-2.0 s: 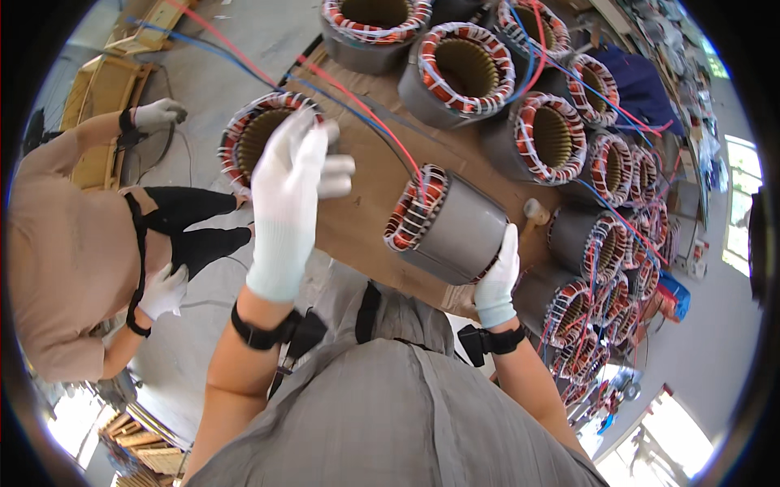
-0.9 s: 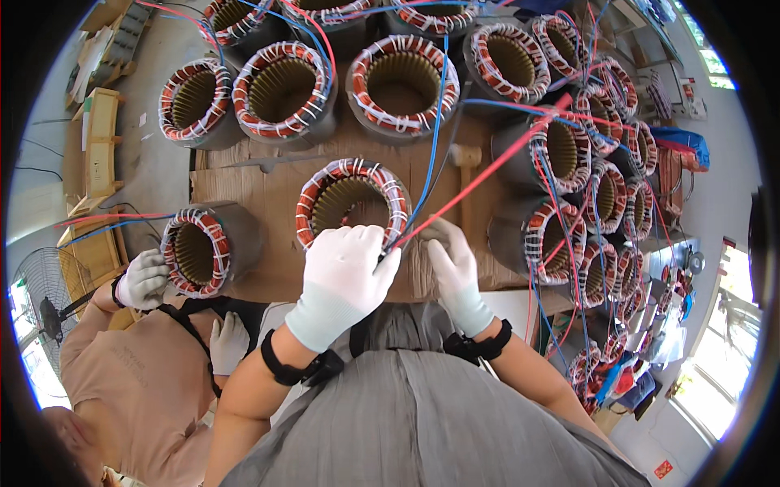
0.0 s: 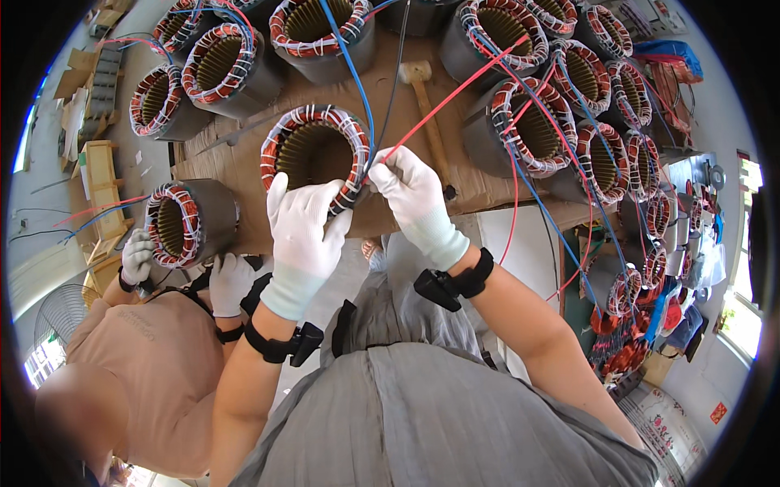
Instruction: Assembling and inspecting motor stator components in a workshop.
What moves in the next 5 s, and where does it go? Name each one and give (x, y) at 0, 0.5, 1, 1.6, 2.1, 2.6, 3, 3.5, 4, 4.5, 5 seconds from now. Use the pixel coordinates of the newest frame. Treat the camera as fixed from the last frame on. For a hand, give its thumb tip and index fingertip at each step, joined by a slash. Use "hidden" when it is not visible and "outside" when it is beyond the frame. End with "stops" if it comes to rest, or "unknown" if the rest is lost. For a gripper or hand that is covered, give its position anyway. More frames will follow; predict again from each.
wound motor stator with red, blue and black leads: (317, 161) (317, 162) (301, 163) (288, 164) (294, 168) (284, 232) (284, 232) (284, 232) (304, 165) (311, 172) (312, 170)
left hand: (339, 214)/(340, 184) (363, 183)/(344, 175) (334, 210)/(336, 181) (338, 207)/(337, 191) (335, 201)/(333, 182) (313, 193)/(309, 178) (263, 161)/(260, 159) (268, 159)/(267, 155) (304, 212)/(304, 183) (279, 212)/(271, 178) (271, 212)/(258, 179)
right hand: (369, 168)/(370, 168) (370, 163)/(368, 154) (340, 211)/(337, 200) (352, 212)/(346, 173) (370, 218)/(361, 184) (365, 220)/(353, 185) (348, 219)/(335, 185) (338, 209)/(332, 179) (332, 194)/(324, 181) (371, 250)/(361, 236) (361, 281)/(349, 270)

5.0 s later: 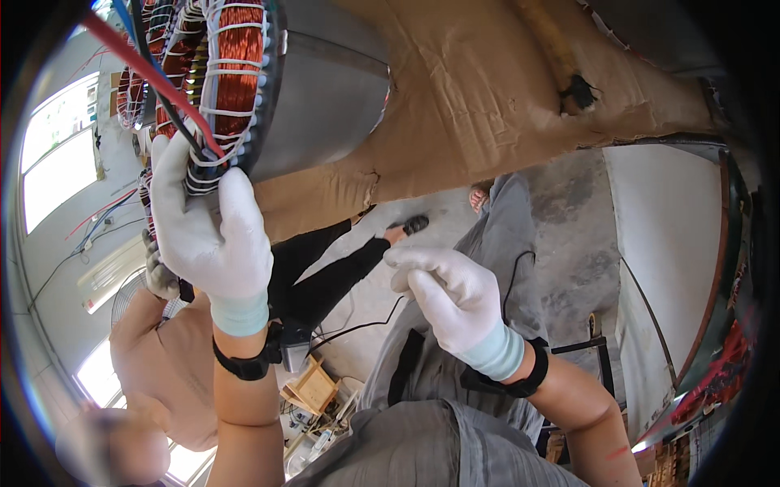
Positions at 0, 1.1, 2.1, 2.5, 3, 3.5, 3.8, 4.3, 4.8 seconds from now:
wound motor stator with red, blue and black leads: (280, 91) (275, 87) (263, 98) (275, 76) hidden hidden hidden (265, 68) (265, 68)
left hand: (222, 179)/(187, 136) (215, 203)/(193, 145) (233, 174)/(220, 142) (259, 120)/(243, 100) (252, 127)/(239, 116) (519, 16)/(437, 24) (358, 16)/(302, 56) (275, 108)/(271, 84) (327, 300)/(293, 266)
right hand: (414, 278)/(392, 258) (426, 275)/(410, 260) (478, 272)/(472, 251) (649, 340)/(640, 315) (669, 348)/(668, 320) (725, 327)/(722, 299) (717, 315)/(716, 289) (708, 315)/(705, 295) (688, 277)/(677, 263)

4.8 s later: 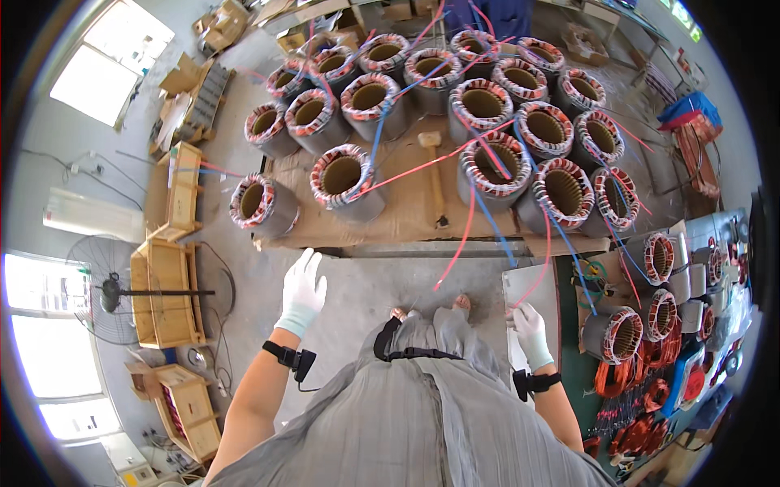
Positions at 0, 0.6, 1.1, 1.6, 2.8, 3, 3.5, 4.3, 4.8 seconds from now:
left hand: (322, 279)/(317, 256) (308, 347)/(302, 337) (360, 398)/(356, 397) (405, 413)/(405, 413) (212, 282)/(214, 279) (202, 302)/(204, 303) (176, 226)/(176, 228) (180, 154)/(178, 158) (208, 52)/(210, 52)
right hand: (515, 311)/(508, 306) (385, 224)/(380, 211) (354, 194)/(344, 175) (364, 190)/(350, 178) (220, 241)/(217, 241) (196, 207)/(196, 208) (265, 178)/(271, 181) (231, 61)/(232, 63) (261, 63)/(264, 65)

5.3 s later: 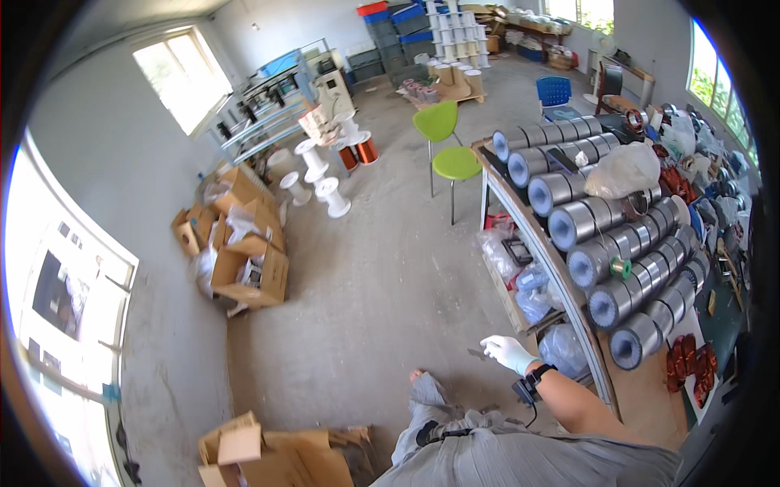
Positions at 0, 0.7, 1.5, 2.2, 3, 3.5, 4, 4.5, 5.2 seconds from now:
white binding string: hidden hidden hidden hidden hidden hidden hidden (676, 147) (644, 103)
left hand: (370, 482)/(369, 483) (307, 269)/(309, 270) (375, 105)/(377, 107) (481, 76)/(481, 77) (574, 91)/(575, 94) (661, 123)/(662, 126) (665, 166)/(667, 169) (677, 145)/(676, 147) (635, 97)/(636, 99)
right hand: (489, 350)/(483, 351) (439, 228)/(439, 230) (397, 193)/(397, 198) (391, 129)/(387, 131) (511, 126)/(514, 131) (520, 113)/(521, 117) (535, 100)/(535, 104) (580, 107)/(580, 111) (621, 108)/(619, 111)

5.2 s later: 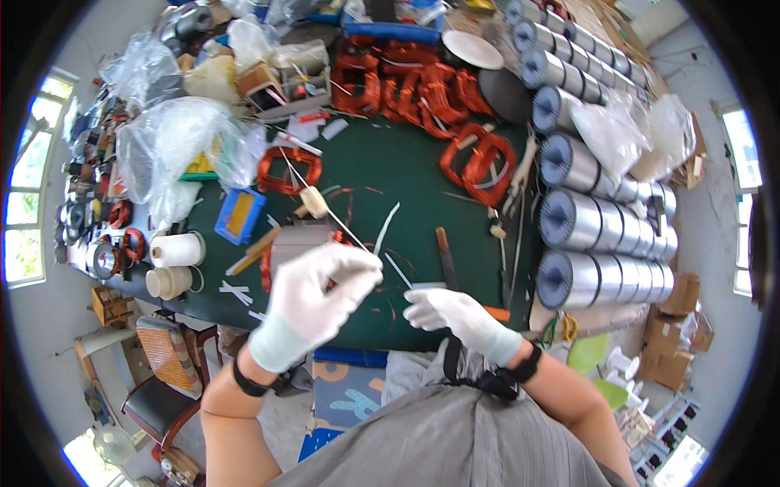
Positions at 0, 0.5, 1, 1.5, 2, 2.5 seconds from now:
white binding string: (341, 226) (386, 272) (407, 250) (403, 252) (471, 265) (535, 329)
left hand: (369, 277)/(373, 268) (434, 381)/(432, 377) (430, 354)/(435, 344) (348, 202)/(364, 196) (443, 278)/(475, 267) (507, 367)/(529, 354)
right hand: (434, 292)/(409, 299) (426, 270)/(399, 286) (431, 267)/(416, 273) (429, 269)/(412, 276) (476, 295)/(441, 300) (543, 341)/(526, 343)

